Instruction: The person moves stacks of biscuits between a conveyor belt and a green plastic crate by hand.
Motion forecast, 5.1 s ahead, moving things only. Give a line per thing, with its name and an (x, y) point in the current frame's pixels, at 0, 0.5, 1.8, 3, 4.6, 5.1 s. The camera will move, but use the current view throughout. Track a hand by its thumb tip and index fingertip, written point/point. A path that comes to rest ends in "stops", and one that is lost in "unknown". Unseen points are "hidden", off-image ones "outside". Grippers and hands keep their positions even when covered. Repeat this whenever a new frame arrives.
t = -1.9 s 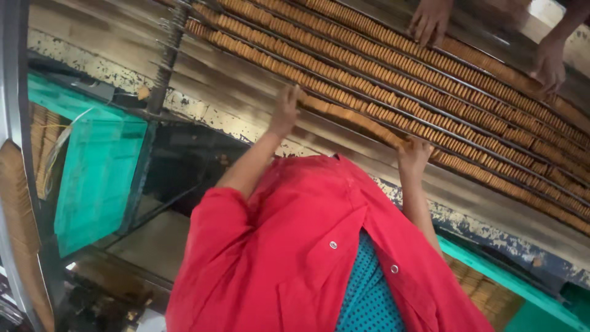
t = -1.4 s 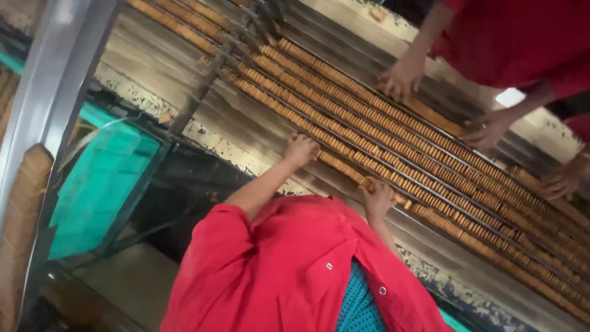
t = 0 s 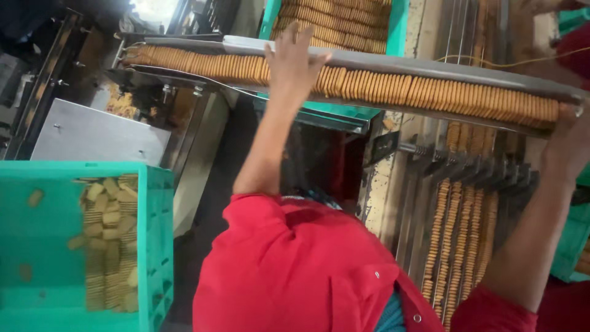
long stack of biscuits: hidden hidden outside outside (474, 98) (421, 99)
left hand: (337, 57)/(316, 25) (375, 117)/(376, 82) (392, 324)/(411, 319) (435, 318)/(453, 316) (373, 93)/(381, 63) (404, 215)/(423, 185)
right hand: (561, 125)/(574, 110) (497, 146)/(522, 133) outside outside (582, 112)/(585, 109) unknown

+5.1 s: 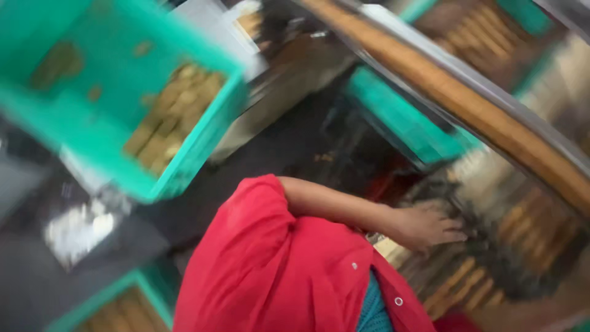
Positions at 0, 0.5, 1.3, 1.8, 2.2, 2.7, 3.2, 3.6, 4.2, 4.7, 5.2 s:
row of stacked biscuits: hidden hidden (176, 119) (178, 118) (171, 116) (164, 110) (159, 109) (159, 110) (120, 79) (103, 24) (427, 70)
left hand: (430, 244)/(467, 226) (157, 112)/(148, 111) (148, 140)/(137, 142) (150, 138)/(144, 137) (144, 131)/(141, 131) (155, 132)/(141, 126) (156, 136)/(142, 128) (158, 134)/(142, 127) (121, 113)/(94, 103) (99, 68)/(58, 44) (373, 74)/(387, 31)

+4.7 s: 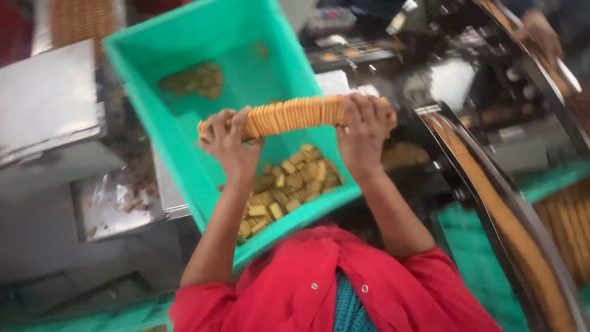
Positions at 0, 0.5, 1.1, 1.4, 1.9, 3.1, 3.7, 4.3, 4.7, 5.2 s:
row of stacked biscuits: (297, 113) outside outside outside outside hidden hidden hidden hidden hidden
left hand: (263, 137)/(250, 113) (536, 294)/(584, 278) outside (576, 280)/outside outside (539, 321)/(545, 320) outside outside outside outside
right hand: (337, 129)/(342, 99) outside outside outside outside outside outside outside outside outside

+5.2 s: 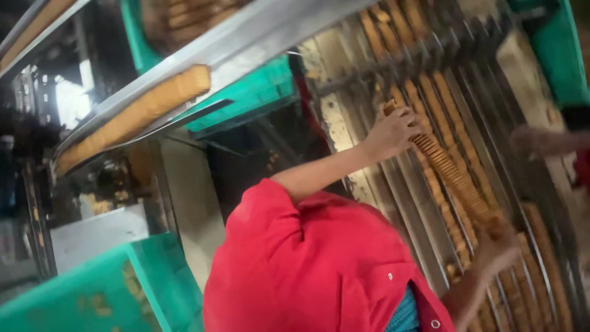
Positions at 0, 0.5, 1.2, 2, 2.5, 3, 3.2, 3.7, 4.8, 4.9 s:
long stack of biscuits: (450, 172) outside (265, 28) hidden hidden hidden hidden hidden hidden hidden
long stack of biscuits: hidden hidden hidden hidden (452, 280) (432, 235) (428, 240) (465, 150) (248, 24) hidden
left hand: (412, 149)/(425, 132) (298, 27)/outside (202, 51)/(164, 38) (408, 205)/(418, 195) (417, 236)/(435, 225) (407, 209)/(422, 199) (410, 214)/(421, 205) (420, 141)/(431, 120) (197, 134)/(186, 122) (151, 182)/(138, 179)

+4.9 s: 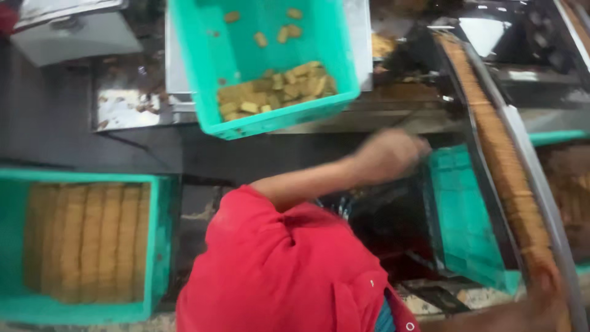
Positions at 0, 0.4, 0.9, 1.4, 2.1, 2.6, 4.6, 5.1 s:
row of stacked biscuits: hidden (277, 77) (281, 84) (279, 80) (271, 61) outside hidden hidden
left hand: (405, 156)/(414, 147) (237, 64)/(221, 53) (244, 84)/(239, 82) (245, 78)/(240, 76) (251, 78)/(251, 71) (238, 22)/outside (291, 43)/(286, 40) (275, 48)/(277, 45)
right hand: (520, 223)/(532, 218) (331, 66)/(327, 51) (308, 80)/(315, 66) (302, 80)/(306, 60) (295, 68)/(290, 49) (303, 6)/outside (448, 107)/(464, 86) (300, 46)/(306, 25)

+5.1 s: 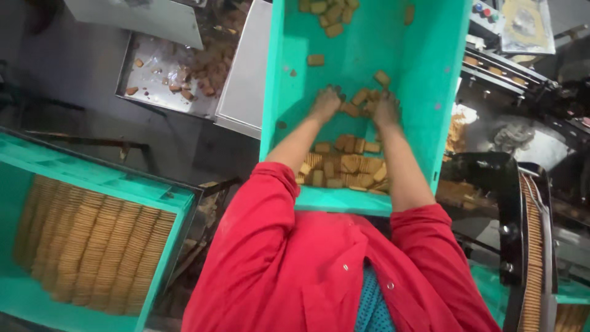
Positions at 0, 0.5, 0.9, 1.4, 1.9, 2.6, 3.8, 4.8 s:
handful of loose biscuits: (361, 101) (364, 99) (383, 99) (372, 83) (398, 73) (574, 281) outside hidden
left hand: (341, 97)/(344, 93) (344, 81)/(344, 82) (369, 92)/(369, 92) (368, 108)/(366, 102) (379, 74)/(380, 65) (553, 320)/outside outside outside
right hand: (368, 104)/(382, 85) (369, 102)/(380, 97) (383, 105)/(387, 104) (370, 84)/(368, 78) (395, 75)/(402, 63) (554, 295)/(558, 266) outside outside

